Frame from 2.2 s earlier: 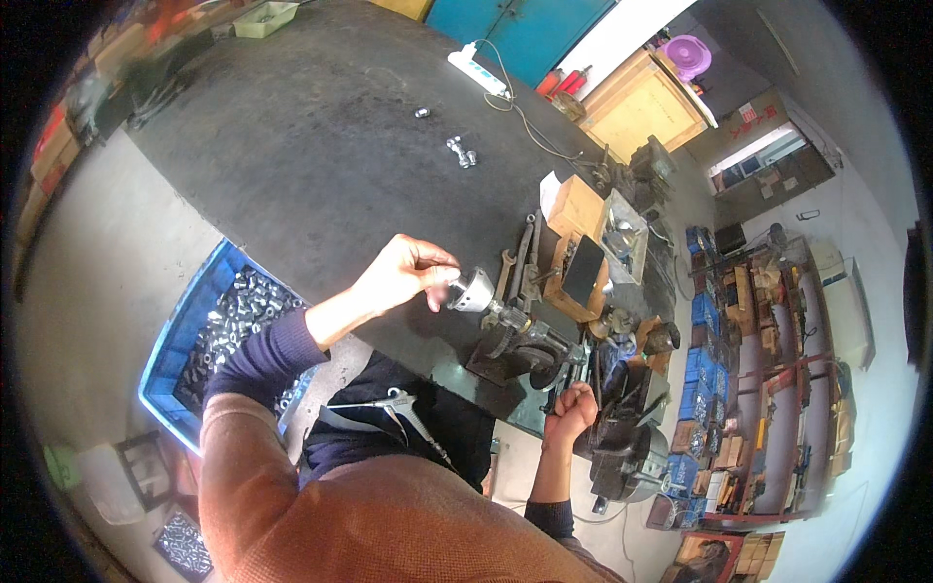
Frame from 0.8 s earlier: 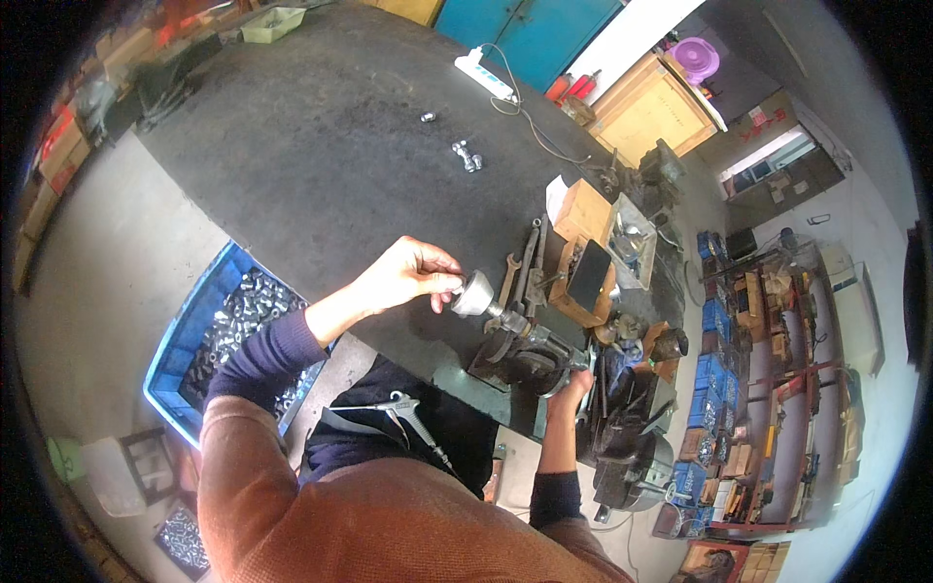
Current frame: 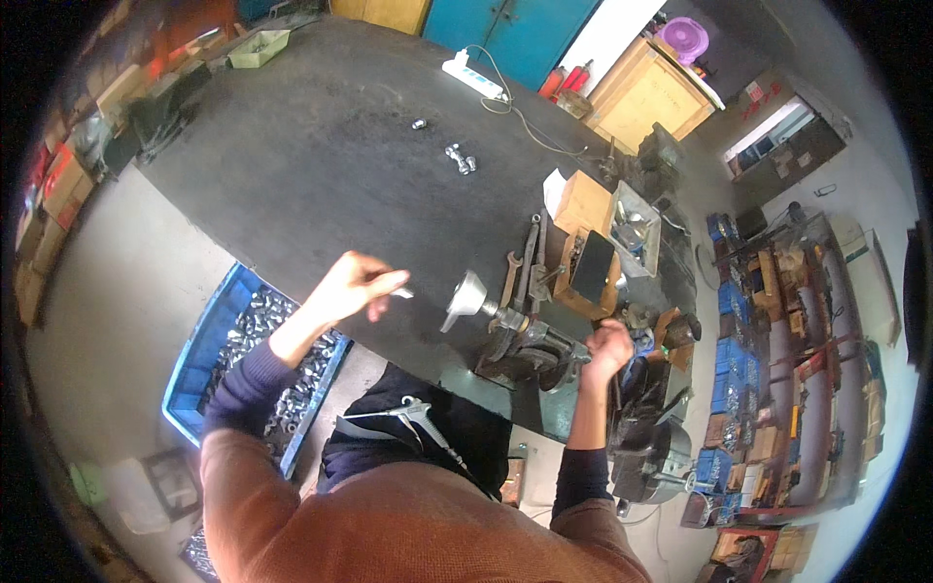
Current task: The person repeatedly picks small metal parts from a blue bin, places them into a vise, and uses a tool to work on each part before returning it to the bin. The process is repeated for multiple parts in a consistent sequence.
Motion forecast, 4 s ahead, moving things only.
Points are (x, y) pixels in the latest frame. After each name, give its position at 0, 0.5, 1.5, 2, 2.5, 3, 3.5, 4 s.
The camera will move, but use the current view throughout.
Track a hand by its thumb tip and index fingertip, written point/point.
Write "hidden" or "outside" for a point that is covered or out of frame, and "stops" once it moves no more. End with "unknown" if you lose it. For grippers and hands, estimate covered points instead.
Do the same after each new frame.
small metal fitting: (464, 168) (464, 168) (445, 244) (452, 286) (455, 283) (457, 285) (450, 292) (447, 289)
black crank handle: (602, 344) (573, 392) (578, 385) (575, 398) (604, 403) (598, 359) (584, 381) (604, 401)
left hand: (404, 278)/(394, 296) (328, 278)/(326, 269) (440, 242)/(447, 238) (448, 284)/(455, 283) (450, 292)/(464, 281) (455, 298)/(467, 279) (453, 282)/(460, 280) (449, 278)/(455, 282)
right hand: (612, 327)/(605, 322) (578, 383)/(576, 380) (580, 372)/(576, 370) (588, 383)/(581, 381) (618, 391)/(610, 388) (598, 341)/(593, 337) (582, 367)/(577, 361) (624, 386)/(611, 386)

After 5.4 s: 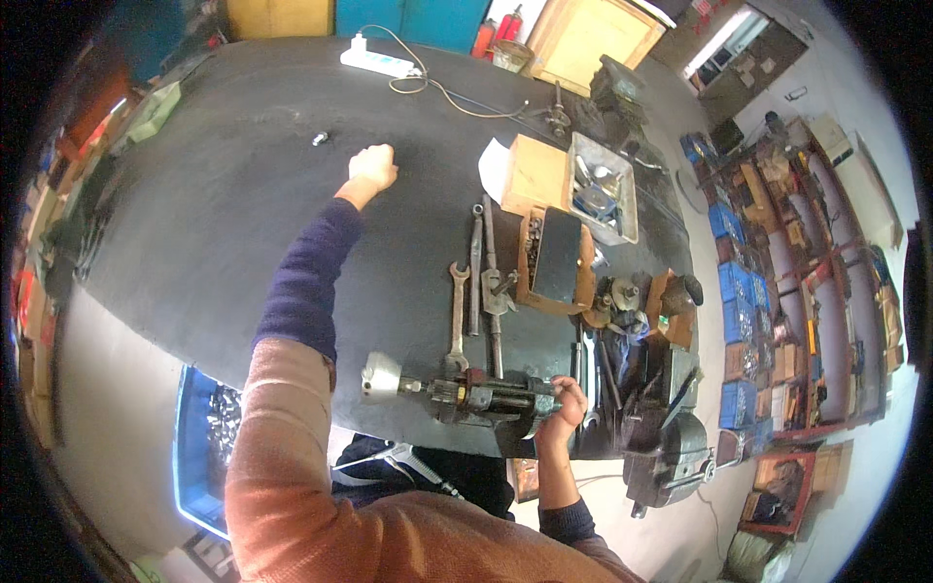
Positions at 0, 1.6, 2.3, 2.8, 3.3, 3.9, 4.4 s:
black crank handle: (566, 395) (578, 393) (609, 352) (580, 373) (602, 414) (605, 408) (567, 381)
left hand: (395, 166)/(386, 158) (368, 352)/(376, 362) (370, 370)/(381, 346) (374, 356)/(383, 354) (367, 349)/(375, 363) (260, 403)/(263, 418) (293, 269)/(303, 262)
right hand: (561, 389)/(556, 381) (577, 376)/(570, 375) (626, 333)/(615, 332) (575, 351)/(566, 345) (617, 396)/(604, 398) (622, 393)/(611, 388) (565, 375)/(561, 370)

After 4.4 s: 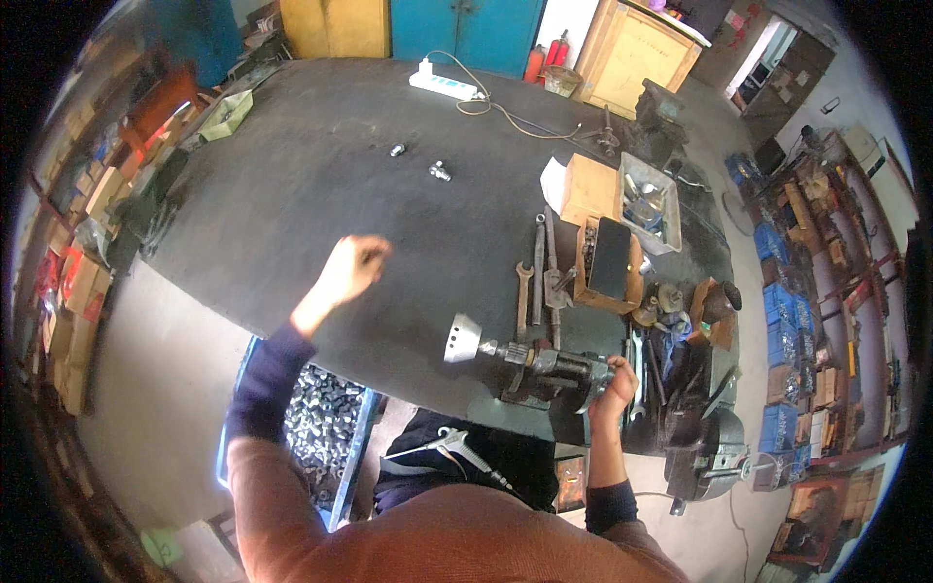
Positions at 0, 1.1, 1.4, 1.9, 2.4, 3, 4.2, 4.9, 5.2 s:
small metal fitting: (443, 175) (448, 331) (446, 330) (446, 329) (451, 328) (444, 329) hidden hidden hidden
small metal fitting: (436, 171) (436, 171) (436, 171) (436, 171) (436, 171) (436, 171) (436, 171) (418, 210) (438, 333)
black crank handle: (615, 375) (616, 396) (614, 404) (649, 390) (620, 389) (655, 369) (626, 386) stops
left hand: (375, 259)/(384, 254) (441, 325)/(449, 320) (445, 328)/(452, 320) (447, 340)/(457, 322) (449, 334)/(459, 317) (442, 319)/(451, 319) (392, 221)/(405, 209) (414, 221)/(420, 209) (433, 332)/(439, 323)
right hand: (614, 369)/(611, 364) (620, 379)/(616, 378) (622, 389)/(617, 387) (668, 367)/(658, 369) (624, 368)/(619, 367) (670, 351)/(659, 350) (625, 365)/(615, 364) (622, 373)/(610, 375) (625, 372)/(618, 371)

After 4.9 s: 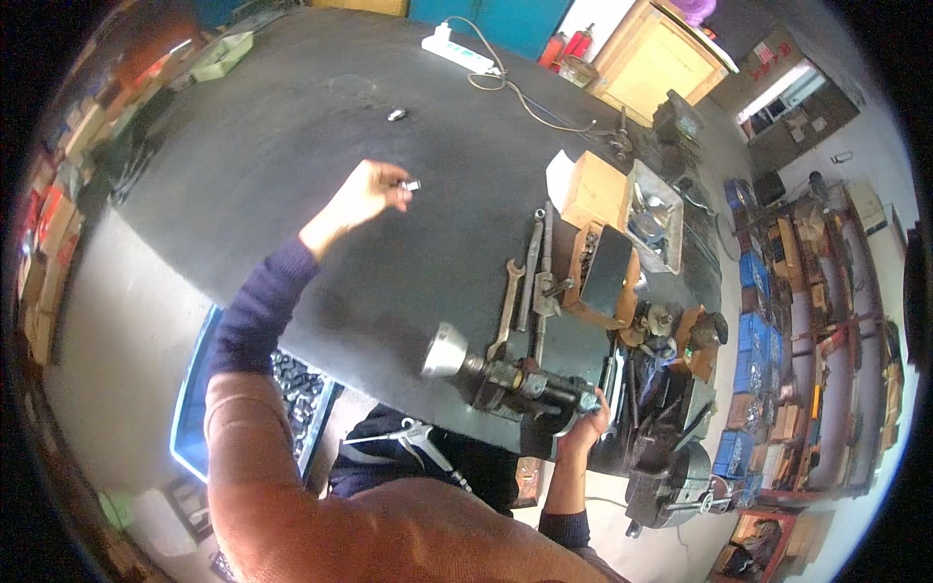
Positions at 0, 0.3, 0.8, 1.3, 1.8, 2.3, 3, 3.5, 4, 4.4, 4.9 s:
small metal fitting: (411, 185) (414, 342) (419, 334) (424, 340) (428, 339) (425, 337) (288, 374) hidden hidden hidden hidden
silver air blow gun: (417, 434) (417, 434) (417, 434) (417, 434) (417, 434) (417, 434) (419, 433) (413, 448) (385, 189) (474, 295) (545, 210)
black crank handle: (595, 414) (600, 408) (593, 430) (643, 379) (595, 414) (632, 366) hidden hidden hidden hidden hidden
left hand: (405, 197)/(414, 184) (414, 336)/(421, 323) (427, 336)/(441, 321) (429, 344)/(443, 324) (431, 339)/(443, 321) (435, 322)/(440, 325) (294, 360)/(296, 360) (256, 349)/(252, 345) (256, 252)/(259, 243) stops
right hand: (601, 390)/(589, 390) (605, 389)/(597, 387) (609, 414)/(599, 415) (662, 361)/(653, 358) (603, 391)/(597, 389) (647, 350)/(636, 349) (450, 459)/(443, 437) (451, 474)/(440, 463) (406, 259)/(434, 269) (519, 293)/(538, 289) (581, 239)/(590, 249)

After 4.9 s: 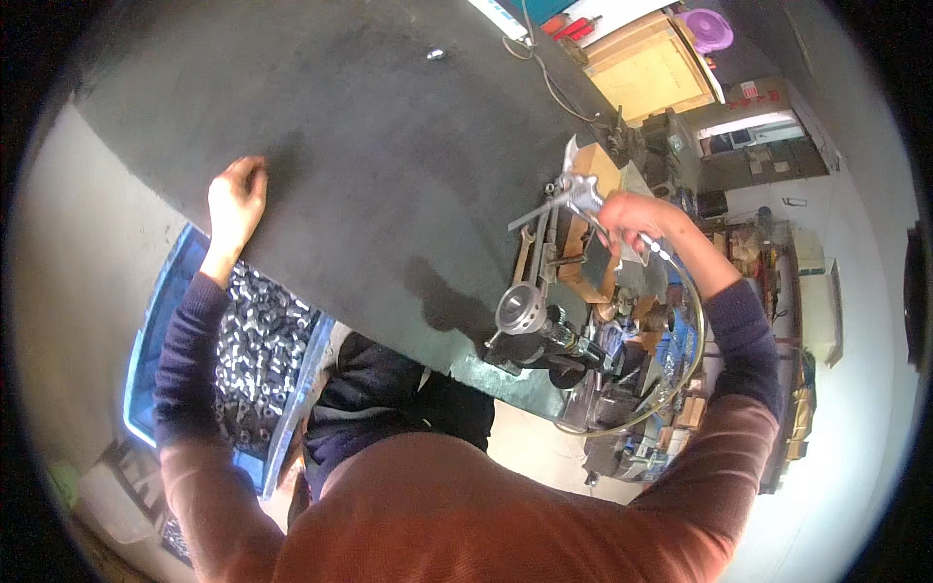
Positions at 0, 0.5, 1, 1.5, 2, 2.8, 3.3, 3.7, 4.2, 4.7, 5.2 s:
small metal fitting: (434, 54) (434, 54) (434, 54) (434, 54) (434, 54) (434, 54) (448, 128) (472, 265) (504, 296) (503, 298) (504, 289)
silver air blow gun: (582, 195) (623, 196) (603, 336) (413, 399) (407, 386) stops
black crank handle: hidden hidden hidden hidden hidden hidden hidden (573, 385) (581, 360) (592, 332) (579, 393)
left hand: (261, 170)/(263, 160) (262, 165)/(265, 157) (381, 249)/(396, 248) (379, 119)/(394, 110) (292, 48)/(309, 41) (419, 54)/(421, 44) (424, 63)/(423, 57) (466, 263)/(478, 238) (500, 287)/(503, 282) (504, 288)/(501, 287) (496, 298)/(513, 283)
right hand: (606, 229)/(609, 238) (626, 240)/(630, 248) (614, 397)/(603, 383) (436, 432)/(427, 409) outside/(388, 581) (479, 426)/(468, 421) (502, 422)/(490, 419) (576, 379)/(575, 381) (593, 355)/(585, 333) (595, 320)/(591, 312) (599, 376)/(592, 377)

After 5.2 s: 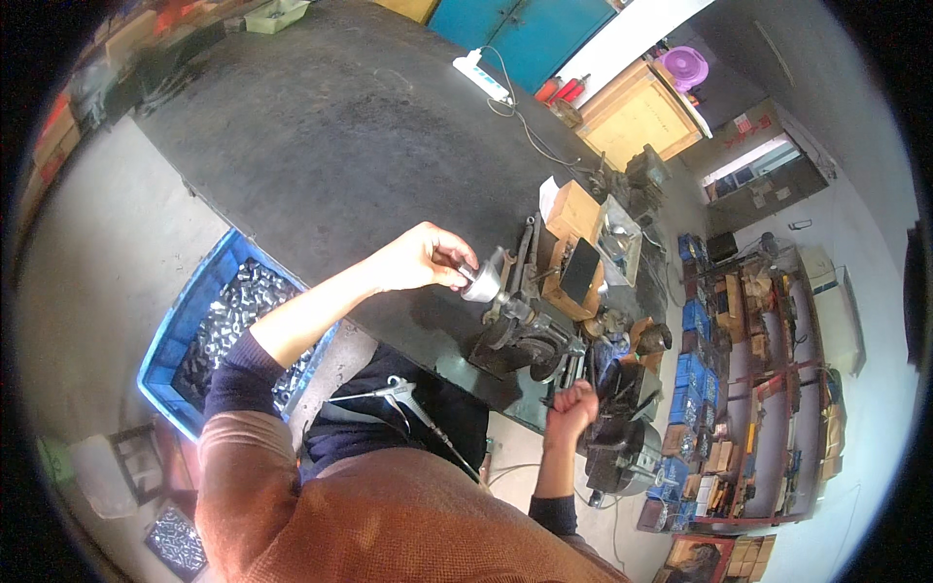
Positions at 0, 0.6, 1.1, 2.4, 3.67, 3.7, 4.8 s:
small metal fitting: (466, 271) (474, 273) (470, 277) (391, 427) (363, 382) (365, 383) (374, 384)
silver air blow gun: (399, 392) (399, 392) (399, 392) (427, 440) (496, 489) (496, 490) (704, 476)
black crank handle: (569, 401) (591, 340) (562, 395) (545, 381) stops
left hand: (462, 281)/(475, 268) (468, 277)/(475, 268) (462, 267)/(463, 267) (372, 417)/(378, 415) (356, 360)/(361, 359) stops
right hand: (587, 382)/(580, 384) (601, 327)/(594, 323) (569, 377)/(566, 378) (432, 471)/(421, 454) (481, 513)/(484, 518) (480, 513)/(483, 518) (678, 480)/(677, 476)

